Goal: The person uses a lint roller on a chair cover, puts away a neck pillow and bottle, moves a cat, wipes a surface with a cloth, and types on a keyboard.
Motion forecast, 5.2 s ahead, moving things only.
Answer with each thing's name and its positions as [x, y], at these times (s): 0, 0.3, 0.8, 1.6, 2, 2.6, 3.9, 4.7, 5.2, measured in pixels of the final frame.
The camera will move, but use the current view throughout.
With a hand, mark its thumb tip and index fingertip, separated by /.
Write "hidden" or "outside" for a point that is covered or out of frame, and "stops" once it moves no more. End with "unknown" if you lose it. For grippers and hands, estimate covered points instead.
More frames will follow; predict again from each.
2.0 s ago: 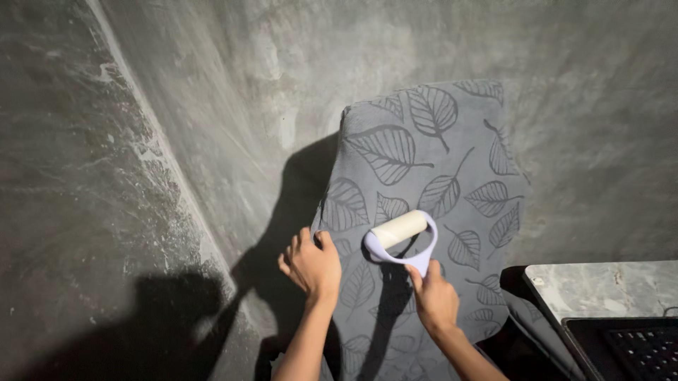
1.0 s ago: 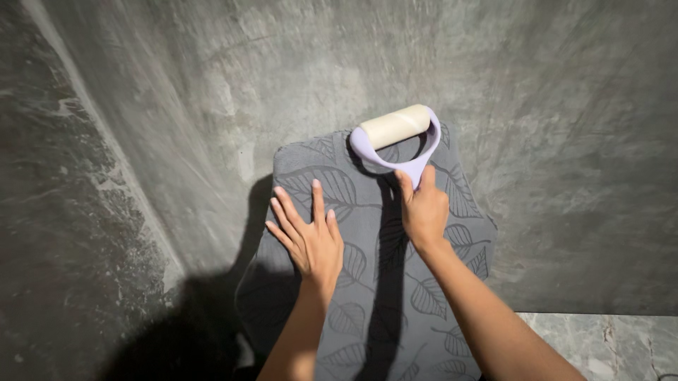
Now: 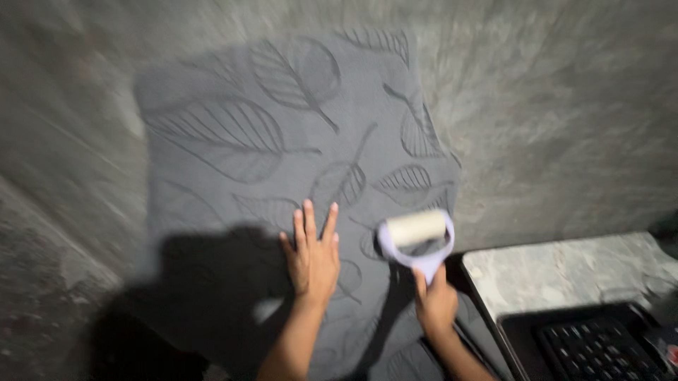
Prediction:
lavender lint roller: [420, 243] [432, 188] [367, 218] [363, 256] [363, 277] [336, 292] [384, 278] [382, 358] [428, 373]
left hand: [336, 237]/[334, 207] [338, 245]/[334, 214] [342, 263]/[335, 237] [312, 300]/[308, 272] [296, 306]/[285, 280] [296, 324]/[282, 293] [321, 343]/[322, 310] [339, 333]/[347, 300] [338, 353]/[354, 309]
right hand: [417, 270]/[433, 262] [426, 215]/[436, 210] [370, 247]/[382, 238] [356, 280]/[364, 278] [359, 302]/[363, 302] [331, 322]/[337, 315] [376, 299]/[381, 300] [382, 373]/[395, 376] outside

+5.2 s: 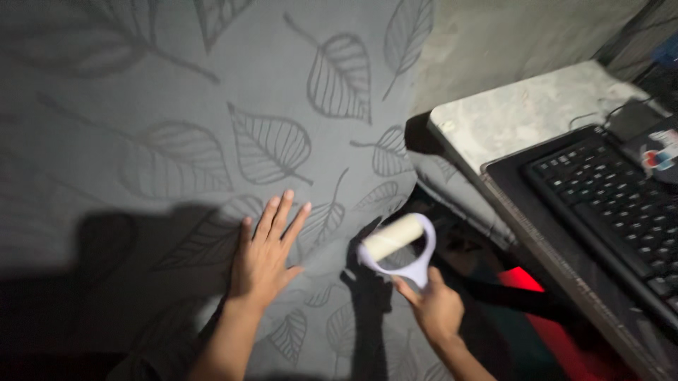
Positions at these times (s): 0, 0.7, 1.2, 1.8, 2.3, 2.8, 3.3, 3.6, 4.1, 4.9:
lavender lint roller: [402, 252] [418, 166] [394, 166] [428, 231] [414, 203] [478, 281] [454, 216] [342, 200] [355, 177] hidden
office chair with gray leaf-pattern cover: [254, 180] [247, 188] [213, 194] [196, 187] [196, 187] [196, 187] [196, 187] [196, 187] [203, 188] outside
left hand: [299, 263]/[307, 204] [280, 264]/[320, 223] [260, 271]/[288, 224] [345, 262]/[328, 219] [383, 211]/[367, 206] [404, 225]/[386, 227] [253, 218]/[197, 222] outside outside unknown
right hand: [399, 278]/[424, 282] [411, 198]/[421, 178] [396, 202]/[404, 184] [466, 251]/[468, 242] [446, 222]/[447, 216] [523, 311]/[525, 295] [504, 250]/[506, 234] [399, 231]/[408, 215] [442, 241]/[454, 215] unknown

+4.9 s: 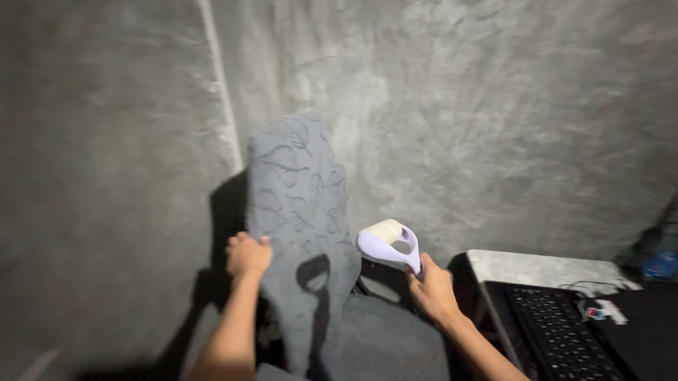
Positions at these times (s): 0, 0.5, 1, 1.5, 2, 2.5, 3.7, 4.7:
lavender lint roller: [391, 244] [351, 235] [330, 272] [419, 296] [471, 301] [442, 314] [487, 268] [380, 357]
office chair with gray leaf-pattern cover: [316, 275] [299, 297] [314, 306] [327, 325] [364, 342] [376, 327] [351, 330] [351, 330]
left hand: [265, 239]/[242, 238] [296, 297]/[286, 309] [312, 286]/[285, 251] [273, 259]/[247, 246] [309, 260]/[254, 223] [346, 266]/[328, 254] [367, 246]/[323, 204] [323, 339]/[298, 303]
right hand: [408, 269]/[415, 269] [355, 271]/[354, 266] [331, 315]/[344, 291] [421, 346]/[427, 309] [441, 338]/[477, 324] [419, 345]/[471, 315] [474, 283]/[506, 268] [360, 374]/[389, 373]

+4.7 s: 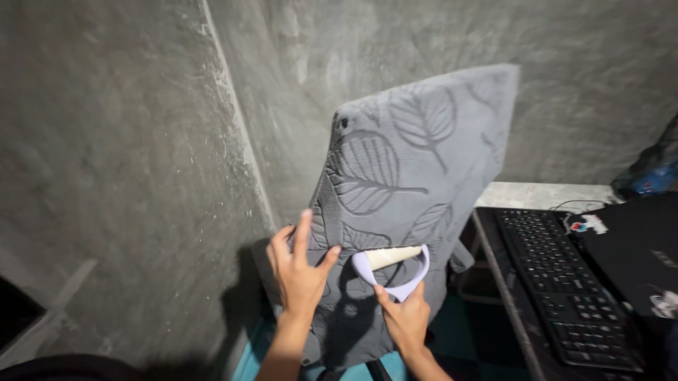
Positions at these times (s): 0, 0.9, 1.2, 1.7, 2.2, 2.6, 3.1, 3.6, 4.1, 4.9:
lavender lint roller: [394, 271] [388, 292] [418, 265] [480, 233] [485, 249] [424, 325] [363, 346] [370, 351] [409, 329] [432, 317]
left hand: [342, 250]/[314, 218] [323, 268]/[276, 272] [371, 283]/[369, 263] [384, 265]/[379, 253] [388, 265]/[384, 253] [386, 279]/[390, 262] [324, 302]/[321, 296] [319, 312]/[298, 293] [377, 317]/[382, 297] [386, 308]/[390, 290]
right hand: [376, 286]/[403, 285] [376, 314]/[408, 310] [407, 285]/[435, 283] [475, 242]/[490, 236] [496, 265]/[479, 278] [420, 337]/[435, 330] [354, 366]/[386, 348] [363, 375]/[387, 374] [419, 340]/[405, 349] [447, 315]/[436, 341]

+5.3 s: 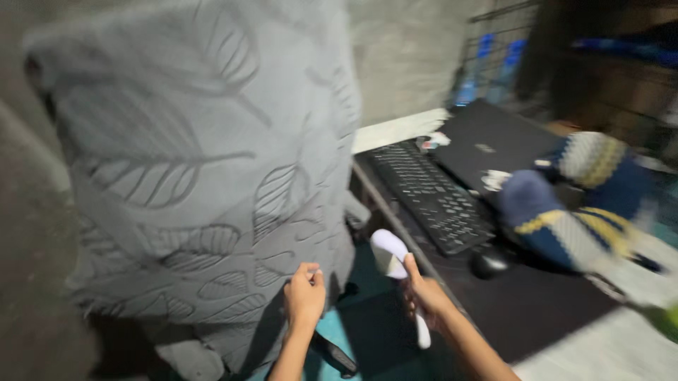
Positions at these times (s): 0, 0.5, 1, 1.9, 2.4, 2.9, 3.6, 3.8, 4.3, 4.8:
lavender lint roller: [394, 260] [544, 312] [539, 296] stops
office chair with gray leaf-pattern cover: [217, 217] [217, 217] [217, 217] [247, 214] [241, 236] [226, 249] [237, 259] [233, 261] [237, 272] [250, 272]
left hand: [319, 274]/[315, 268] [432, 269]/[435, 272] [384, 209]/[368, 200] [240, 204]/[207, 147] [185, 255]/[93, 199] [252, 244]/[144, 231] [291, 283]/[222, 281] [291, 308]/[237, 312] [292, 331]/[249, 357] [295, 341]/[263, 349]
right hand: [407, 256]/[402, 288] [539, 332]/[557, 335] [493, 253]/[507, 237] [303, 109]/[313, 97] [302, 189]/[317, 130] [289, 230]/[299, 190] [344, 274]/[332, 248] [356, 298]/[342, 267] [346, 316]/[327, 275] [354, 345]/[347, 301]

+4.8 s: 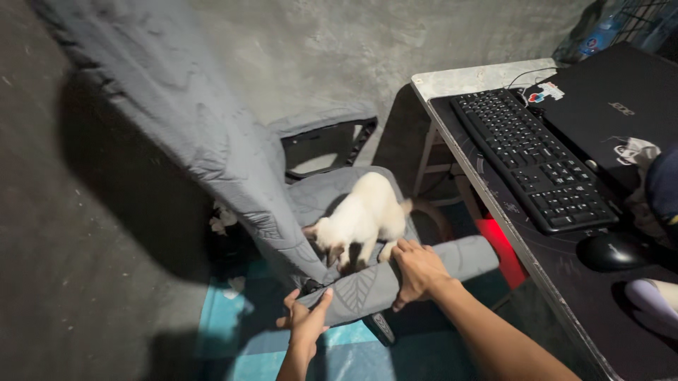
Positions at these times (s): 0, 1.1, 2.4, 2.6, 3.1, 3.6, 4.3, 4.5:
office chair with gray leaf-pattern cover: [286, 212] [340, 191] [390, 131] [390, 131] hidden hidden hidden hidden
crumpled white tissue: [234, 288] [234, 288] [234, 288] [234, 288] [234, 288] [237, 293] [205, 238] [202, 202]
left hand: [329, 291]/[294, 292] [369, 269]/[339, 264] [201, 270]/[199, 267] [195, 274]/[193, 272] [220, 274]/[213, 274] [244, 291]/[242, 285] [218, 243]/[212, 237] [223, 209]/[209, 201]
right hand: [397, 309]/[394, 261] [439, 292]/[438, 248] [280, 241]/[273, 233] [273, 225]/[269, 218] [252, 230]/[247, 226] [245, 245]/[241, 243] [253, 236]/[247, 232] [252, 229]/[246, 226]

